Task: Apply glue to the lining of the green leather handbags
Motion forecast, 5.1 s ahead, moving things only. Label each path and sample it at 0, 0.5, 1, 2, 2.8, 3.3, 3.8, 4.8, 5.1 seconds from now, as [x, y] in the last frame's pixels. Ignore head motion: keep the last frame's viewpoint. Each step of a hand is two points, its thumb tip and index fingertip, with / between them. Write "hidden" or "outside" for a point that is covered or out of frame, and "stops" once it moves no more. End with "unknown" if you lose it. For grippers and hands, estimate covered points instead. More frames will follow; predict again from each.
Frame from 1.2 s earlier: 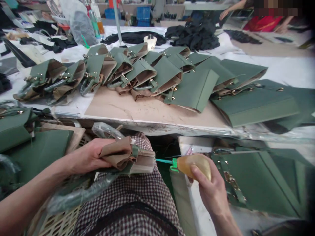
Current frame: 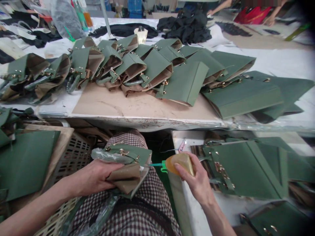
yellow glue bottle with green nozzle: [179, 165] [180, 168] [176, 176] [177, 195] [243, 196] [205, 182] [184, 186] [157, 171] [146, 159]
green leather handbag with brown lining: [125, 169] [127, 171] [127, 172] [129, 168] [143, 158] [140, 161] [137, 164] [130, 165] [132, 167]
left hand: [117, 184]/[131, 175] [115, 191]/[129, 180] [115, 190]/[131, 175] [117, 181]/[127, 178] [137, 130]/[135, 129] unknown
right hand: [176, 162]/[180, 154] [177, 164]/[179, 162] [175, 169]/[172, 171] [182, 188]/[169, 189] [251, 197]/[236, 176] [224, 180]/[198, 169] [202, 182]/[178, 167] [171, 167]/[152, 144] [159, 152]/[146, 141]

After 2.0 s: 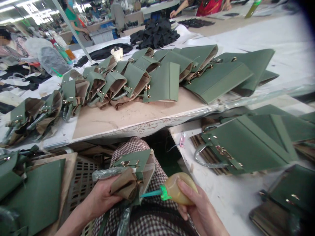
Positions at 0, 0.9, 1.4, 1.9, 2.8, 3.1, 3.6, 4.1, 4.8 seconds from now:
yellow glue bottle with green nozzle: [179, 188] [230, 170] [197, 168] [178, 176] [146, 169] [137, 162] [158, 162] [210, 173] [197, 162]
green leather handbag with brown lining: [132, 176] [143, 163] [141, 166] [137, 169] [129, 171] [129, 172] [138, 170] [141, 165] [140, 163]
left hand: [123, 191]/[131, 185] [132, 138]/[130, 137] unknown
right hand: [181, 180]/[172, 185] [233, 169]/[223, 154] [210, 161]/[190, 157] [190, 168]/[170, 161] [152, 161]/[140, 147] [142, 152]/[135, 145] [169, 154]/[151, 147] [212, 174]/[214, 157] [191, 164]/[205, 150]

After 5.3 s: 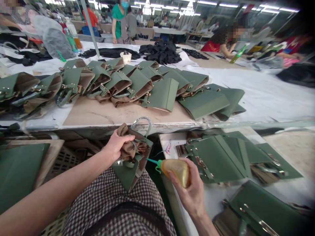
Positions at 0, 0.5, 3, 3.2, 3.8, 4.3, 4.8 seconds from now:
yellow glue bottle with green nozzle: [175, 171] [168, 182] [176, 178] [165, 173] [156, 178] [149, 183] [145, 188]
green leather handbag with brown lining: [131, 157] [131, 159] [107, 159] [107, 162] [107, 165] [107, 166] [105, 167]
left hand: [136, 136]/[127, 130] [136, 137]/[127, 130] [97, 157]/[86, 148] [95, 163]/[84, 154] [93, 170]/[85, 164] [92, 172]/[84, 167] [90, 174]/[83, 171]
right hand: [171, 170]/[179, 161] [163, 182]/[171, 171] [175, 174]/[178, 169] [163, 172]/[169, 166] unknown

